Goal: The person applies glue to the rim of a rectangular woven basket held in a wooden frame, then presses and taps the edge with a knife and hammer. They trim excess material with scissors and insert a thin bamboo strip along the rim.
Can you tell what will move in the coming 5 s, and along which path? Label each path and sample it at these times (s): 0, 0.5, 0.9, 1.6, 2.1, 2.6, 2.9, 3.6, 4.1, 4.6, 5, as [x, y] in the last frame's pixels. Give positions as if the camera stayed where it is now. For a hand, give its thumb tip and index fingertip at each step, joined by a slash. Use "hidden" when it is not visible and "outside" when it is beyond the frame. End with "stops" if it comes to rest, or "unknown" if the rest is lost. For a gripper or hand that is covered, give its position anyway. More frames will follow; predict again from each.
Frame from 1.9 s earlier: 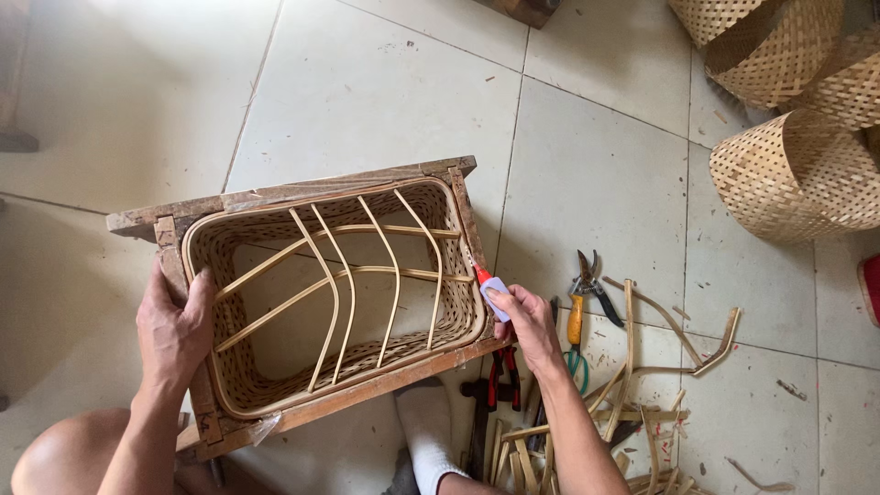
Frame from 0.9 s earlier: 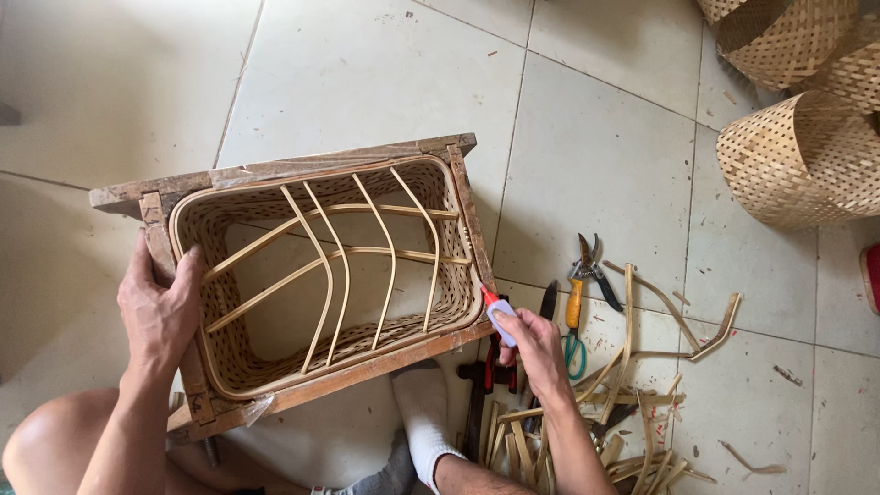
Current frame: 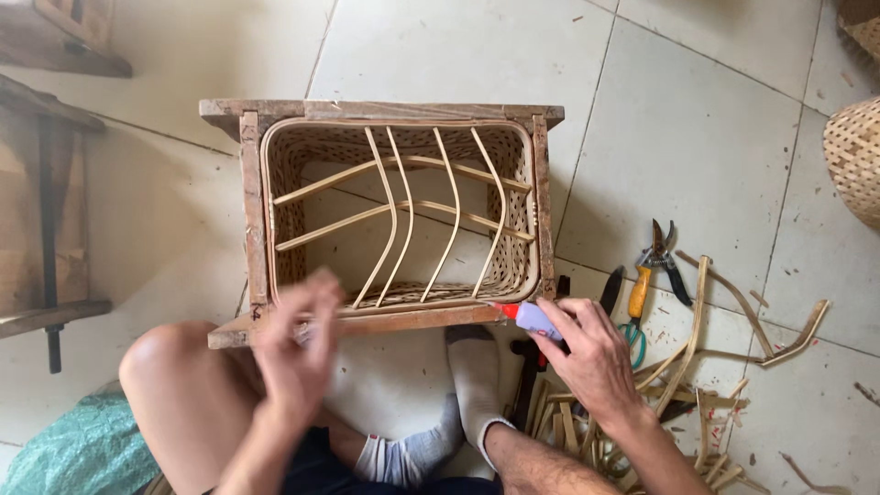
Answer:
rectangular woven basket in wooden frame: [399, 216] [408, 217] [416, 221] [418, 225] [415, 228] [417, 227] stops
small white glue bottle with red cap: [531, 318] [467, 319] [321, 257] [261, 255] [254, 222] [255, 224] [257, 208] [258, 179] [259, 121] [264, 111] [305, 70]
left hand: [335, 305]/[330, 294] [343, 340]/[358, 345] [302, 332]/[321, 348] [312, 334]/[330, 352] [310, 337]/[328, 354] [312, 337]/[330, 352] [314, 336]/[331, 353] stops
right hand: [535, 341]/[544, 303] [471, 341]/[475, 301] [343, 245]/[310, 230] [277, 243]/[237, 240] [262, 207]/[228, 199] [274, 212]/[232, 205] [271, 198]/[236, 188] [274, 163]/[240, 155] [265, 96]/[237, 92] [271, 87]/[245, 82] [319, 50]/[301, 37]

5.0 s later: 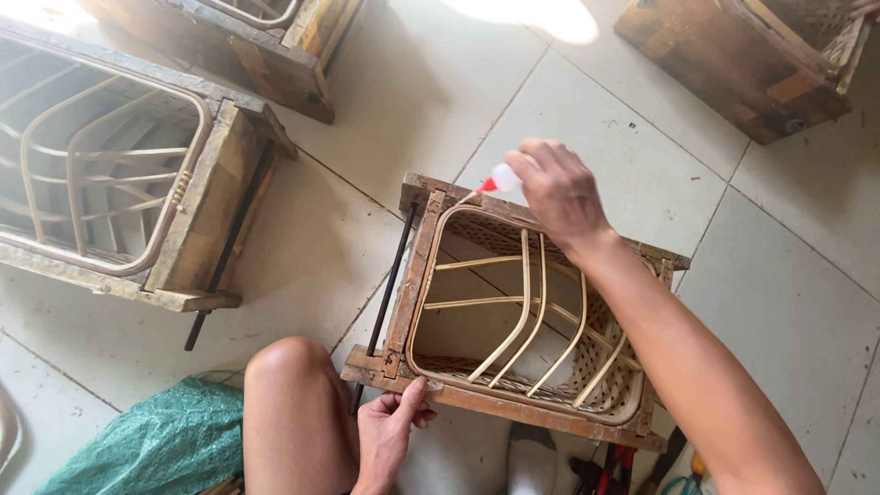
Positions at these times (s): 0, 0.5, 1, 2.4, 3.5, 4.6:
rectangular woven basket in wooden frame: [531, 312] [535, 314] [532, 316] [522, 318] [509, 314] [511, 315]
small white glue bottle with red cap: [503, 177] [530, 223] [557, 235] [660, 275] [673, 405] [651, 452]
left hand: [418, 386]/[424, 406] [421, 385]/[426, 405] [420, 387]/[425, 404] [410, 387]/[413, 404] [410, 396]/[419, 411] [488, 412]/[486, 421]
right hand: [520, 168]/[512, 156] [536, 238]/[542, 214] [563, 251]/[570, 227] [668, 291]/[676, 267] [683, 412]/[660, 412] [660, 458]/[636, 455]

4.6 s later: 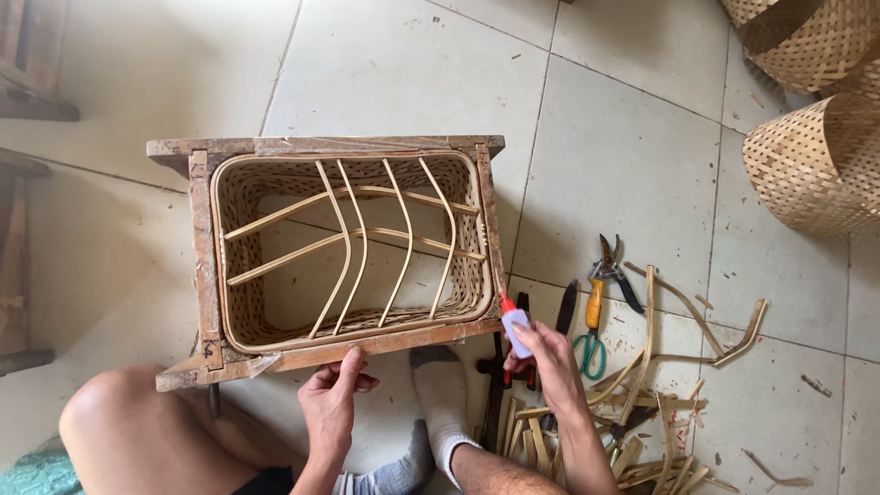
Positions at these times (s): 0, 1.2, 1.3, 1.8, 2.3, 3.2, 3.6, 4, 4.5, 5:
rectangular woven basket in wooden frame: [352, 250] [342, 247] [342, 248] [339, 251] [326, 257] [316, 256] [315, 257] [315, 256] [313, 264] [295, 193]
small white glue bottle with red cap: [516, 327] [487, 340] [483, 337] [437, 320] [217, 272] [186, 235] [190, 238] [192, 212] [310, 97] [483, 131]
left hand: [355, 354]/[363, 362] [376, 354]/[385, 362] [375, 355]/[382, 364] [272, 368]/[291, 382] [237, 363]/[256, 371] [241, 363]/[261, 368] [238, 364]/[260, 370] [263, 376]/[275, 380] [301, 369]/[273, 354] [263, 278]/[224, 259]
right hand: [521, 330]/[508, 335] [486, 358]/[493, 321] [484, 355]/[489, 318] [444, 338]/[439, 293] [235, 250]/[199, 244] [204, 217]/[164, 212] [208, 218]/[169, 215] [201, 192]/[166, 188] [309, 119]/[308, 92] [467, 147]/[485, 139]

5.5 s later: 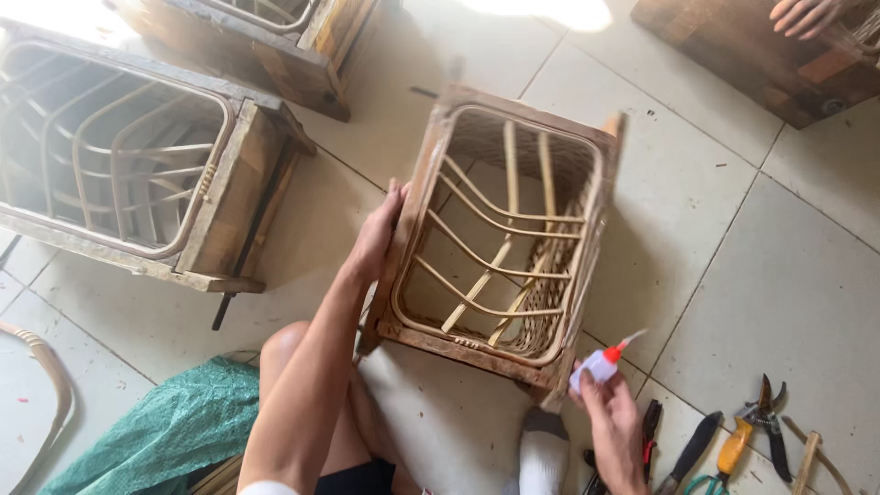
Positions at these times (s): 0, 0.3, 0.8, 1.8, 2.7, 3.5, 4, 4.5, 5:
rectangular woven basket in wooden frame: [498, 231] [524, 265] [521, 260] [520, 258] [522, 255] [524, 257] [525, 252] [527, 250] [527, 243]
small white glue bottle with red cap: [595, 368] [604, 391] [464, 255] [451, 246] [472, 230] [490, 207] [515, 180] [505, 179] [530, 153]
left hand: [393, 187]/[416, 185] [431, 211]/[440, 220] [401, 320]/[362, 294] [413, 320]/[359, 296] stops
right hand: [589, 377]/[586, 365] [594, 413]/[603, 381] [476, 248]/[462, 227] [466, 238]/[451, 222] [486, 224]/[472, 208] [504, 199]/[492, 186] [526, 172]/[517, 161] [521, 171]/[508, 157] [544, 143]/[533, 132]

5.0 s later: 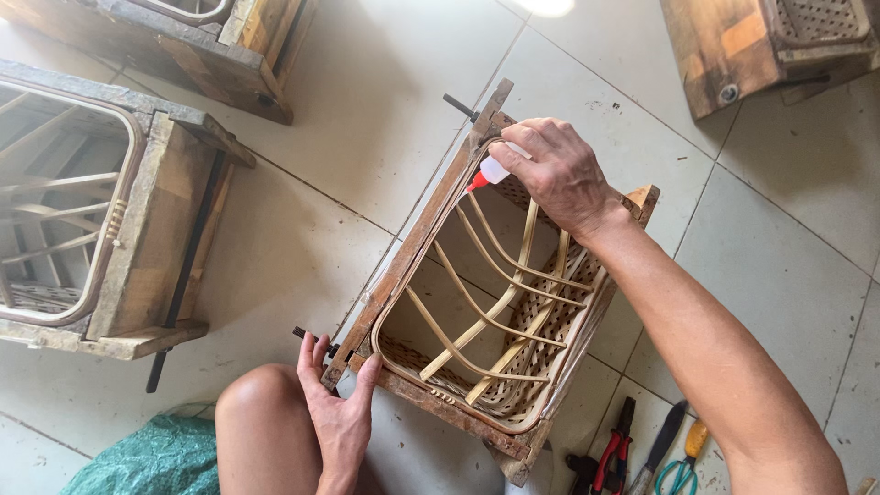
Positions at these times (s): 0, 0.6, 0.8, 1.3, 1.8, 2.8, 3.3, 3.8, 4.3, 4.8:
small white glue bottle with red cap: [492, 169] [494, 147] [504, 133] [522, 114] [557, 206] [476, 425] [505, 442] [539, 458] [577, 458] [564, 414]
left hand: [374, 362]/[306, 335] [373, 358]/[304, 332] [373, 357]/[303, 332] [373, 357]/[306, 332] [365, 363]/[317, 334] [370, 377]/[334, 346] [366, 377]/[334, 348] [359, 374]/[330, 348] [353, 376]/[336, 354] [351, 379]/[340, 362]
right hand: [509, 158]/[495, 147] [508, 133]/[498, 123] [518, 121]/[507, 110] [534, 104]/[527, 96] [551, 228]/[561, 196] [478, 442]/[481, 410] [505, 462]/[512, 434] [539, 476]/[547, 447] [578, 475]/[560, 448] [573, 421]/[551, 422]

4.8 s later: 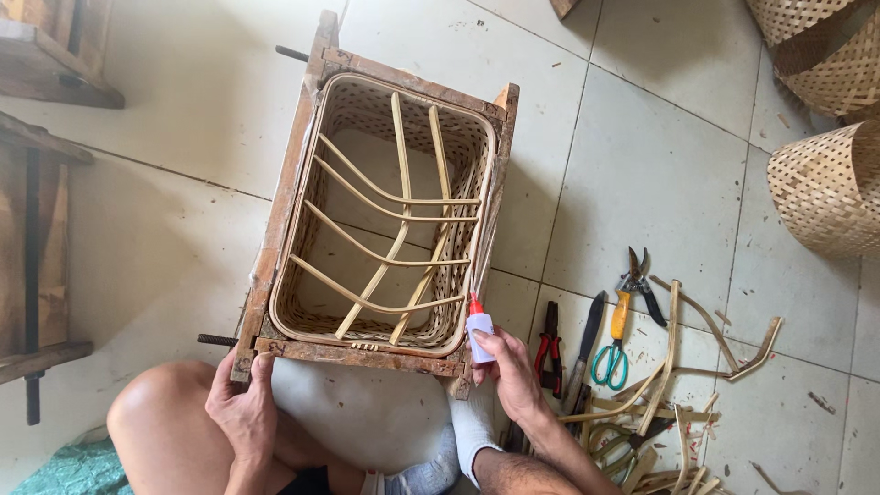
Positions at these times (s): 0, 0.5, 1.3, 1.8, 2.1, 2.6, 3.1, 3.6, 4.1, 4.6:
rectangular woven basket in wooden frame: [384, 214] [380, 222] [384, 233] [386, 232] [385, 231] [387, 230] [390, 231] stops
small white glue bottle with red cap: [480, 333] [501, 259] [524, 133] [521, 122] [504, 112] [488, 102] [460, 93] [437, 84] [428, 78] [437, 79]
left hand: [264, 356]/[250, 343] [261, 353]/[248, 336] [268, 354]/[247, 330] [271, 352]/[249, 328] [272, 350]/[245, 324] [272, 347]/[242, 320] [274, 348]/[240, 320] [276, 350]/[242, 319] [279, 349]/[249, 320] [284, 344]/[257, 317]
right hand: [486, 337]/[472, 345] [503, 266]/[490, 270] [527, 152]/[534, 121] [526, 136]/[529, 112] [510, 128]/[513, 102] [492, 118]/[496, 92] [467, 108]/[469, 83] [446, 98]/[445, 77] [438, 93]/[438, 70] [449, 93]/[450, 71]

